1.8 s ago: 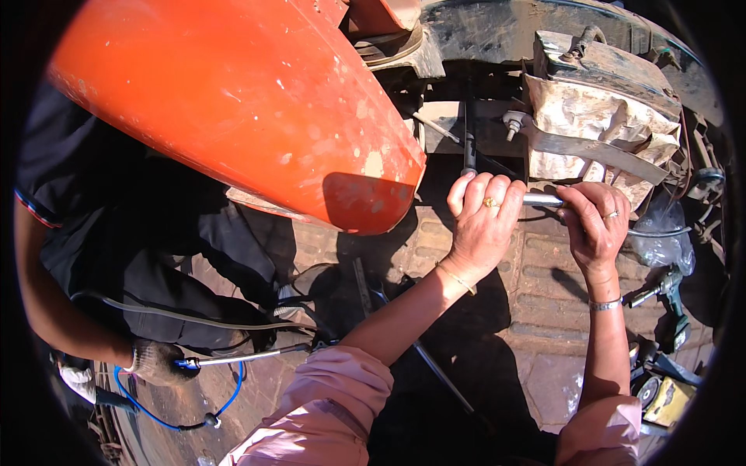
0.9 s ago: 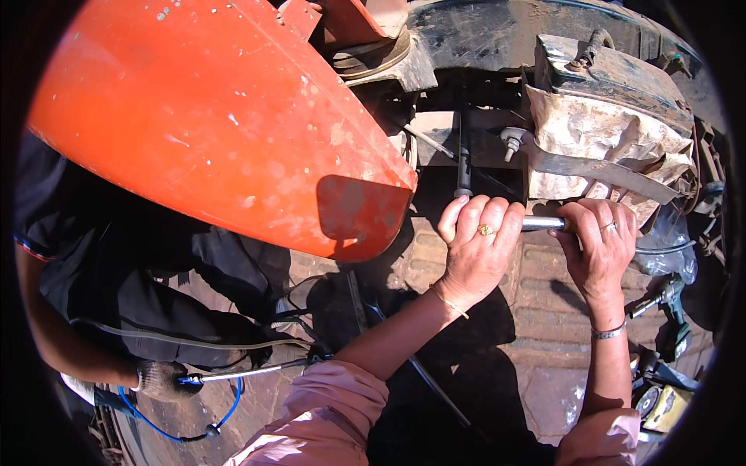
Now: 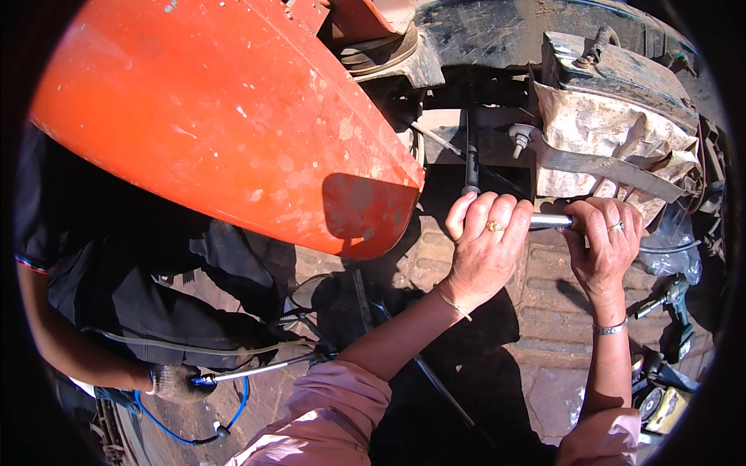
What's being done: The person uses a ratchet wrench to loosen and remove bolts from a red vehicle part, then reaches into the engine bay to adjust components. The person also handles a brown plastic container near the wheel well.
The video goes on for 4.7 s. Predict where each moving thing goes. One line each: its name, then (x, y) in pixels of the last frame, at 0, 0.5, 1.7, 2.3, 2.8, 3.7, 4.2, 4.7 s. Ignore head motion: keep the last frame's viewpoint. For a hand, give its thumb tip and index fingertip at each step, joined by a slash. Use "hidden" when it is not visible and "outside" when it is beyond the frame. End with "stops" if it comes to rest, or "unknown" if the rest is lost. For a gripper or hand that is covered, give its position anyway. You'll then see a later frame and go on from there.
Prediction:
ratchet wrench with black and yellow grip and socket extension: (547, 220) (546, 222) (544, 225) (542, 227) (541, 227) (539, 233) stops
left hand: (511, 222)/(528, 205) (508, 223)/(528, 206) (513, 225)/(524, 209) (509, 226)/(522, 211) (507, 227)/(520, 213) (507, 228)/(518, 217) stops
right hand: (562, 223)/(576, 208) (562, 224)/(575, 209) (558, 223)/(568, 212) (556, 234)/(566, 218) (554, 238)/(565, 220) (556, 238)/(560, 227) stops

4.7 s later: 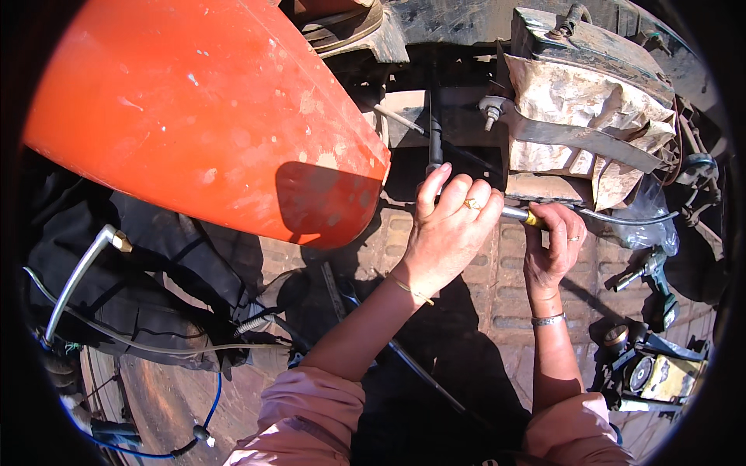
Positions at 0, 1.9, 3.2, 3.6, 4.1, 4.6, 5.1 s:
left hand: (480, 210)/(492, 199) (469, 208)/(486, 194) (463, 210)/(485, 194) stops

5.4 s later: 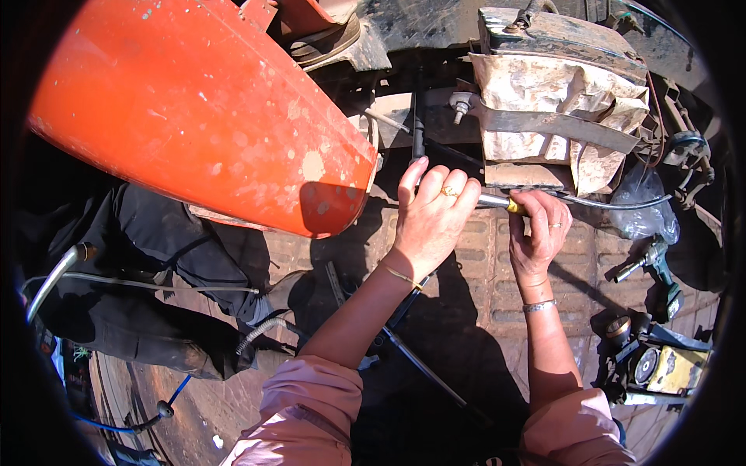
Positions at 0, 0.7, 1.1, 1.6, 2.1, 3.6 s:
right hand: (516, 208)/(516, 193) (521, 207)/(520, 195) (520, 208)/(519, 194) (518, 207)/(518, 195) (517, 208)/(518, 195) (529, 226)/(529, 208)

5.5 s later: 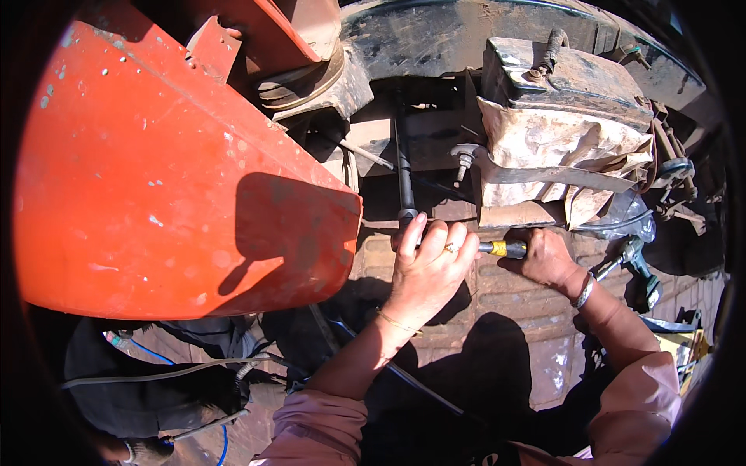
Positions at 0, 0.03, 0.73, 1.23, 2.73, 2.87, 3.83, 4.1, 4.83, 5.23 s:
ratchet wrench with black and yellow grip and socket extension: (485, 247) (485, 246) (484, 249) (483, 249) (481, 247) (481, 248) (471, 253) (465, 254) (457, 254) (449, 257)
left hand: (474, 250)/(462, 245) (474, 250)/(462, 245) (469, 250)/(462, 245) (471, 252)/(462, 244) (481, 236)/(472, 248) (481, 236)/(475, 248) (479, 248)/(461, 262) (473, 250)/(462, 266) (471, 251)/(453, 268) (469, 255)/(448, 269)
right hand: (500, 260)/(512, 243) (496, 261)/(506, 243) (474, 255)/(488, 252) (478, 255)/(489, 251) (470, 254)/(479, 243) (469, 254)/(480, 243) (457, 260)/(469, 253) (446, 262)/(460, 256) (438, 264)/(448, 258) (431, 266)/(438, 256)

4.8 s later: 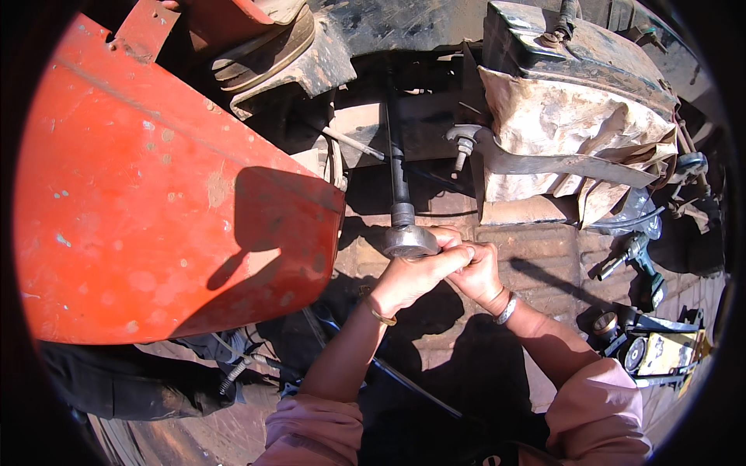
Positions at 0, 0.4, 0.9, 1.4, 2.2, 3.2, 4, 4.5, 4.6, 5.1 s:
ratchet wrench with black and yellow grip and socket extension: (455, 253) (446, 256) (431, 259) (415, 261) (395, 260) (371, 259) (361, 258) (353, 257) (354, 255) (362, 250)
left hand: (471, 251)/(450, 269) (468, 255)/(445, 271) (456, 258)/(435, 271) (445, 257)/(428, 262) (426, 255)/(418, 254) (413, 251)/(393, 250) (383, 262)/(362, 228) (363, 251)/(350, 243) (357, 242)/(344, 238) (383, 251)/(359, 230)
right hand: (433, 263)/(445, 256) (426, 265)/(434, 254) (413, 262)/(420, 263) (398, 258)/(407, 262) (369, 260)/(371, 257) (354, 274)/(334, 271) (373, 249)/(334, 246) (363, 249)/(330, 243) (361, 250)/(330, 244) (365, 242)/(343, 232)

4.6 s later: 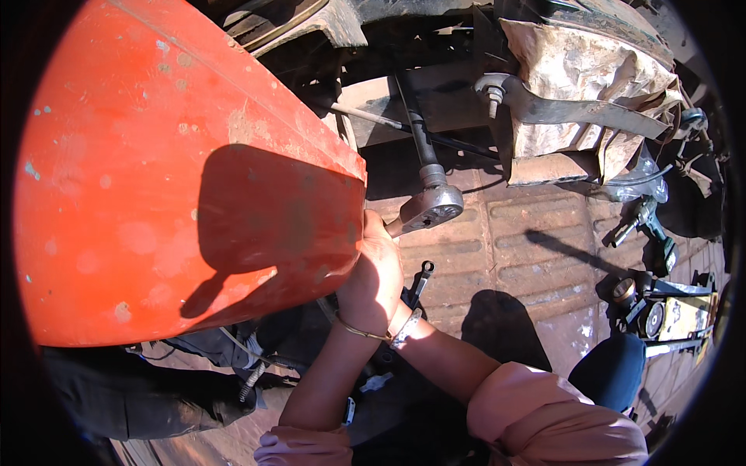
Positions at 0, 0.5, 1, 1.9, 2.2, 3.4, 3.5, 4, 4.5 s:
ratchet wrench with black and yellow grip and socket extension: (371, 239) (379, 232) (394, 228) (424, 237) (432, 237) (537, 103) (538, 107) (567, 137) (559, 116)
left hand: (373, 224)/(359, 221) (402, 230)/(374, 211) (403, 202)/(425, 184) (445, 127)/(459, 146) (435, 124)/(448, 141) (431, 109)/(446, 130) (431, 108)/(448, 130) (447, 113)/(453, 118) (446, 116)/(455, 117)
right hand: (378, 233)/(343, 230) (381, 224)/(356, 216) (361, 237)/(365, 219) (386, 240)/(383, 226) (407, 234)/(410, 238) (502, 170)/(506, 152) (503, 170)/(506, 158) (514, 186)/(519, 178) (507, 168)/(489, 148)

